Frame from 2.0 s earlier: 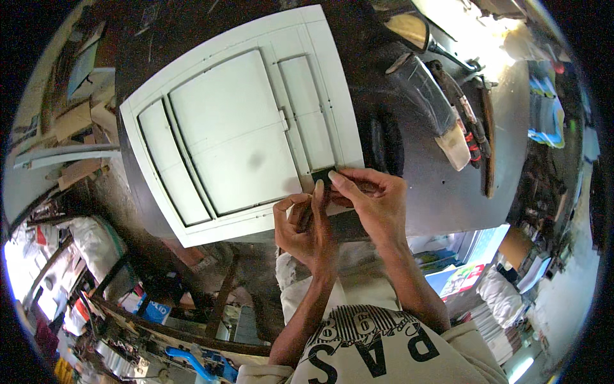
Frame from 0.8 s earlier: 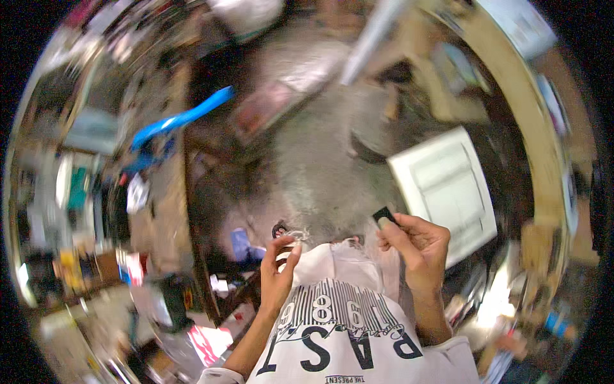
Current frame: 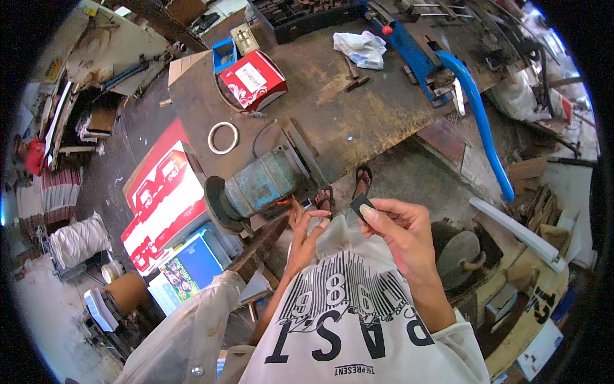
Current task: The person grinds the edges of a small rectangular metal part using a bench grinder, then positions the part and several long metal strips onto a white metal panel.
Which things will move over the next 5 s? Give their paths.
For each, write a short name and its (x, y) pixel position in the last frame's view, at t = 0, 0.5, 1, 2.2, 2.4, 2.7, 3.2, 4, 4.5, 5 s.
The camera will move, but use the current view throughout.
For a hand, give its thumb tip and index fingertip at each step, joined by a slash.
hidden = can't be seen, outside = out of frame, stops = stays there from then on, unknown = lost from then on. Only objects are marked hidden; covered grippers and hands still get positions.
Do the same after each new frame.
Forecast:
small rectangular metal blade: (361, 205) (342, 180) (331, 176) (348, 183) (354, 185) (344, 172) (329, 178) stops
left hand: (325, 226)/(325, 217) (254, 204)/(284, 205) (258, 202)/(281, 203) (257, 203)/(282, 202) (257, 201)/(282, 202) (255, 202)/(278, 203) (251, 202)/(278, 204) stops
right hand: (370, 213)/(363, 203) (353, 186)/(351, 173) (341, 190)/(338, 176) (360, 188)/(349, 171) (362, 185)/(346, 177) (355, 178)/(347, 170) (348, 183)/(336, 171) (340, 186)/(330, 174) (340, 186)/(332, 175) (343, 184)/(335, 173)

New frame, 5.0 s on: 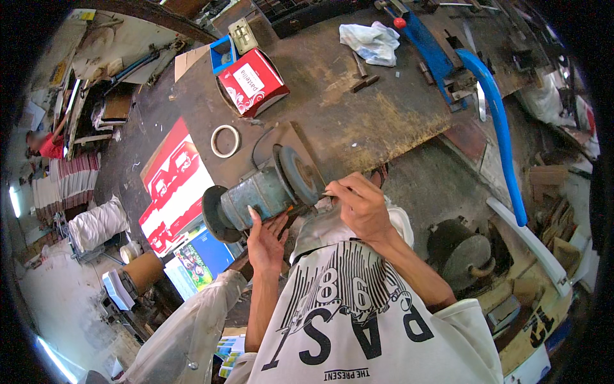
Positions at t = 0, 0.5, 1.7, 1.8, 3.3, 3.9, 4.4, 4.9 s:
small rectangular metal blade: (325, 194) hidden hidden hidden hidden (401, 357) (399, 365) (400, 360)
white panel with metal strips: hidden hidden hidden hidden (428, 350) (424, 330) (425, 339) (425, 339)
left hand: (250, 212)/(277, 208) (251, 212)/(279, 208) (251, 212)/(279, 208) (251, 212)/(279, 208) (434, 308)/(452, 296) (438, 315)/(457, 302) (405, 353)/(413, 350) (408, 354)/(404, 361)
right hand: (341, 199)/(332, 189) (337, 201)/(328, 190) (334, 196)/(326, 189) (335, 195)/(325, 187) (393, 364)/(391, 363) (396, 360)/(398, 358) (395, 364)/(396, 362) (373, 372)/(369, 380)

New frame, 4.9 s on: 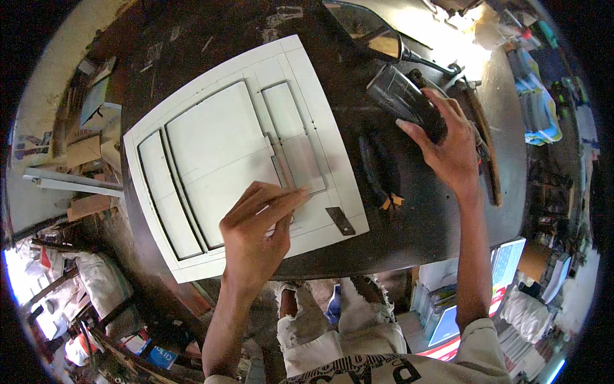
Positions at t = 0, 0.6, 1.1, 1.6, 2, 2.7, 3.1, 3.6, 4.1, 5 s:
small rectangular metal blade: (315, 192) (317, 192) hidden hidden hidden hidden (249, 235) stops
white panel with metal strips: (235, 161) (235, 161) (235, 161) (238, 164) (239, 166) (233, 166) (187, 185) stops
black mallet block with pale tip: (405, 101) (498, 174) (385, 238) (339, 262) (321, 270) (335, 232) (437, 156) (423, 156) stops
black and yellow cutting pliers: (381, 173) (381, 173) (381, 173) (381, 173) (381, 173) (381, 173) (381, 173) (381, 173) (381, 173) (324, 194)
left hand: (284, 206)/(300, 187) (289, 215)/(306, 191) (302, 217)/(296, 156) (293, 267)/(266, 225) (289, 257)/(269, 226) (285, 259)/(267, 228) (222, 273)/(203, 239) (255, 253)/(255, 214) (152, 298)/(145, 294) (263, 253)/(263, 219)
right hand: (409, 125)/(431, 93) (494, 197)/(514, 123) (399, 262)/(374, 205) (306, 286)/(323, 238) (276, 277)/(307, 214) (316, 233)/(337, 172) (418, 163)/(459, 132) (341, 194)/(368, 177) (387, 181)/(405, 162) (357, 208)/(362, 112)

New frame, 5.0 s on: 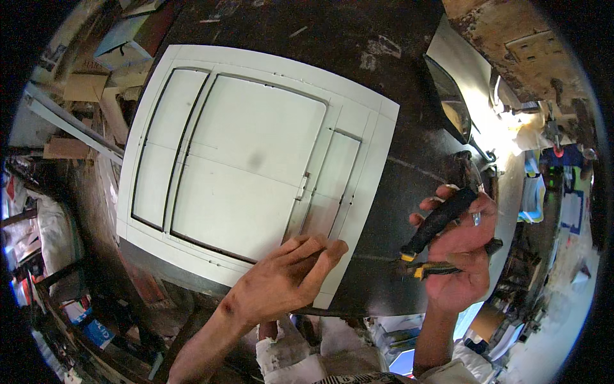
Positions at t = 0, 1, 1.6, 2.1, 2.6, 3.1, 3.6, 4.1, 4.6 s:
white panel with metal strips: (254, 171) (254, 171) (246, 192) (247, 195) (250, 197) (252, 198) (251, 195) (254, 200) (252, 195)
black and yellow cutting pliers: (436, 240) (405, 284) (324, 223) (425, 226) (409, 220) stops
dark metal plate with hole: (306, 291) (306, 291) (306, 291) (306, 291) (240, 305) hidden hidden hidden hidden
left hand: (316, 275)/(339, 243) (298, 313)/(239, 309) (334, 303)/(285, 285) (317, 307)/(266, 282) (245, 321)/(215, 314) (272, 300)/(212, 295) (276, 289)/(218, 284) (274, 295)/(225, 290) (315, 321)/(258, 289)
right hand: (462, 256)/(473, 189) (404, 271)/(388, 231) (336, 280)/(291, 132) (406, 236)/(396, 180) (327, 312)/(316, 296) (312, 261)/(301, 254) (299, 267)/(295, 271) (302, 268)/(297, 270) (382, 286)/(378, 287)

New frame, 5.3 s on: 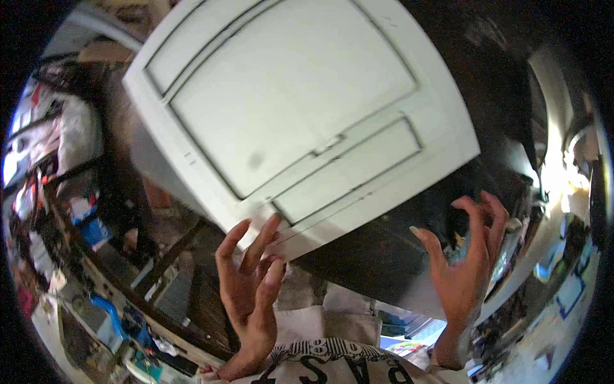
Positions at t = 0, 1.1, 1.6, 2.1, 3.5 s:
white panel with metal strips: (297, 115) hidden (271, 147) hidden (135, 87)
black and yellow cutting pliers: (459, 216) (204, 187) (197, 186) (186, 211) hidden
right hand: (434, 227)/(461, 208) (161, 130)/(138, 112) (160, 142)/(148, 167) (145, 170)/(131, 164) (268, 273)/(256, 264)

